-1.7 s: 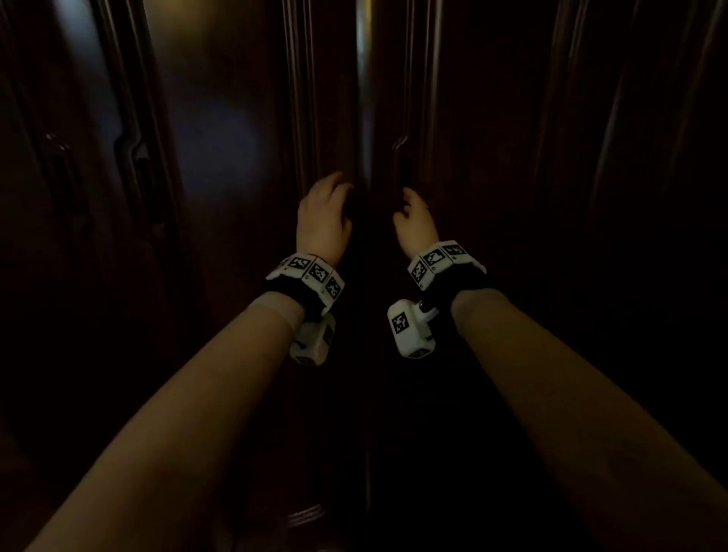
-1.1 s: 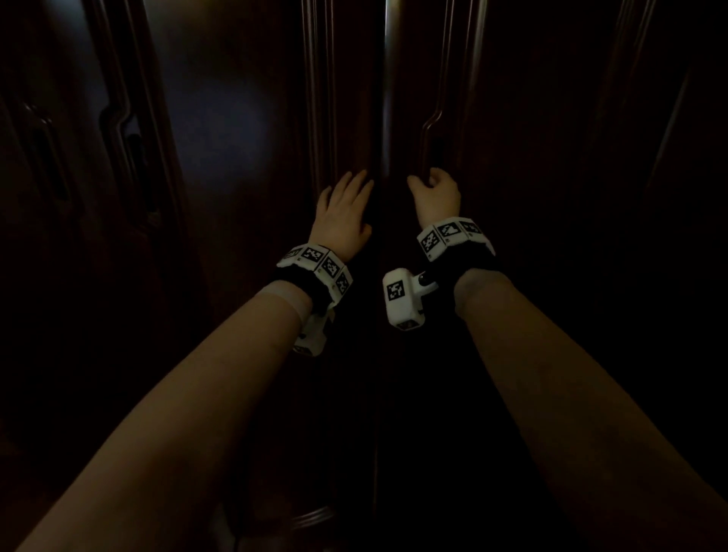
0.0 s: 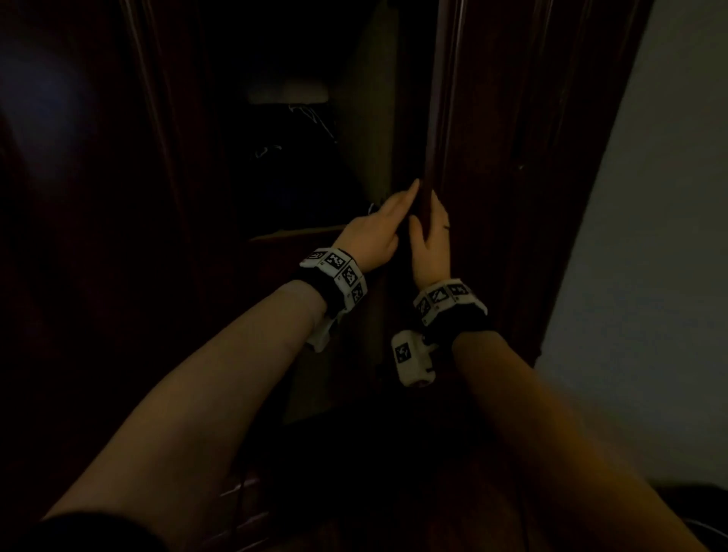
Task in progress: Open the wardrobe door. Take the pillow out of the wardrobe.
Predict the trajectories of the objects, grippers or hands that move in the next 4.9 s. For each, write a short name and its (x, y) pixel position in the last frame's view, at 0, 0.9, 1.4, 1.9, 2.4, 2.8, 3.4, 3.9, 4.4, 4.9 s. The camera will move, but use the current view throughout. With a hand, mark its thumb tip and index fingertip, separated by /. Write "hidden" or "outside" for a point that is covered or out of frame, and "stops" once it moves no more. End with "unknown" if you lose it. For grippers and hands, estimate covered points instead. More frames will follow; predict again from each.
navy pillow with leaf print: (298, 168) (298, 168) (298, 168) (298, 168) (309, 181) (320, 204) (314, 191) (315, 209) (323, 223) (322, 226)
left hand: (394, 232)/(416, 180) (378, 220)/(383, 192) (287, 197)/(280, 172) (285, 199)/(240, 183) (295, 205)/(259, 187) (285, 210)/(261, 227) (283, 190)/(258, 194) (300, 231)/(251, 213) (292, 189)/(271, 211) (292, 198)/(280, 210)
right hand: (411, 218)/(428, 192) (449, 228)/(465, 186) (343, 196)/(350, 186) (329, 202)/(353, 193) (360, 193)/(353, 201) (383, 238)/(375, 247) (343, 176)/(379, 174) (357, 226)/(375, 214) (383, 240)/(391, 233) (357, 199)/(375, 196)

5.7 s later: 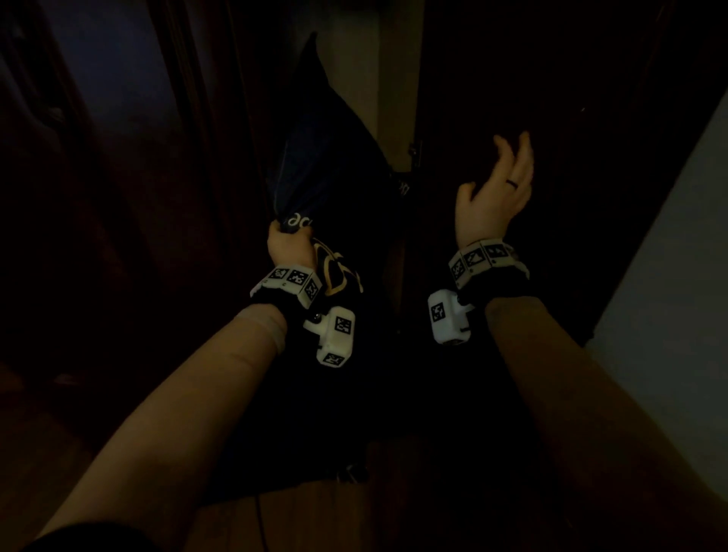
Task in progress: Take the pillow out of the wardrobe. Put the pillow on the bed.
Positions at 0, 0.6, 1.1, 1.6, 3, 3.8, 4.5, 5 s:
dark wooden wardrobe door: (523, 159) (512, 162) (461, 150) (394, 140) (363, 151) (363, 151) hidden hidden
navy pillow with leaf print: (336, 267) (297, 296) (251, 296) (200, 276) (222, 303) (431, 346) outside hidden
left hand: (306, 225)/(293, 216) (275, 244)/(253, 228) (216, 238)/(193, 228) (163, 227)/(137, 216) (144, 277)/(129, 260) (396, 304)/(387, 296) outside unknown
right hand: (475, 188)/(499, 139) (515, 197)/(541, 192) (427, 210)/(439, 200) (316, 206)/(344, 170) (293, 275)/(315, 280) (518, 322)/(524, 332) outside unknown

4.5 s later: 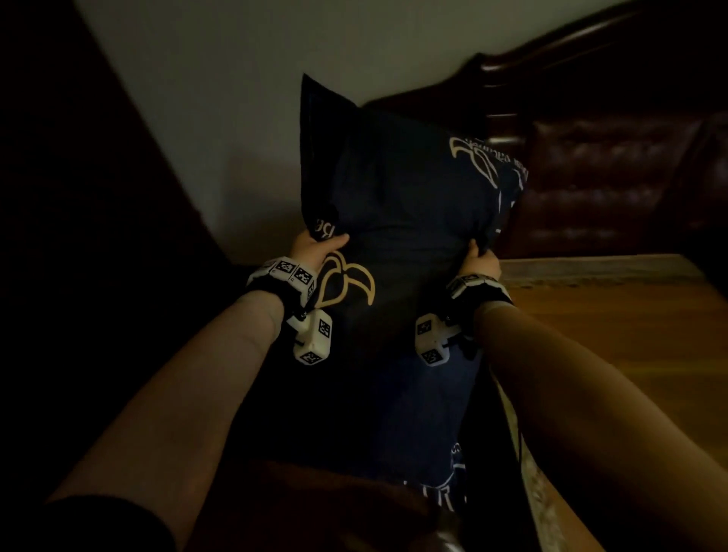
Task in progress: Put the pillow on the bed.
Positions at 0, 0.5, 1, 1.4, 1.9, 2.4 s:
navy pillow with leaf print: (392, 279) (604, 273) (689, 259) (646, 287) (622, 289) (614, 271)
left hand: (346, 240)/(338, 233) (590, 214)/(559, 202) (701, 198)/(696, 171) (633, 227)/(636, 212) (563, 265)/(560, 247) (557, 234)/(555, 238)
right hand: (471, 239)/(468, 251) (720, 268)/(699, 284) outside (692, 308)/(718, 326) (650, 310)/(686, 329) (648, 301)/(676, 311)

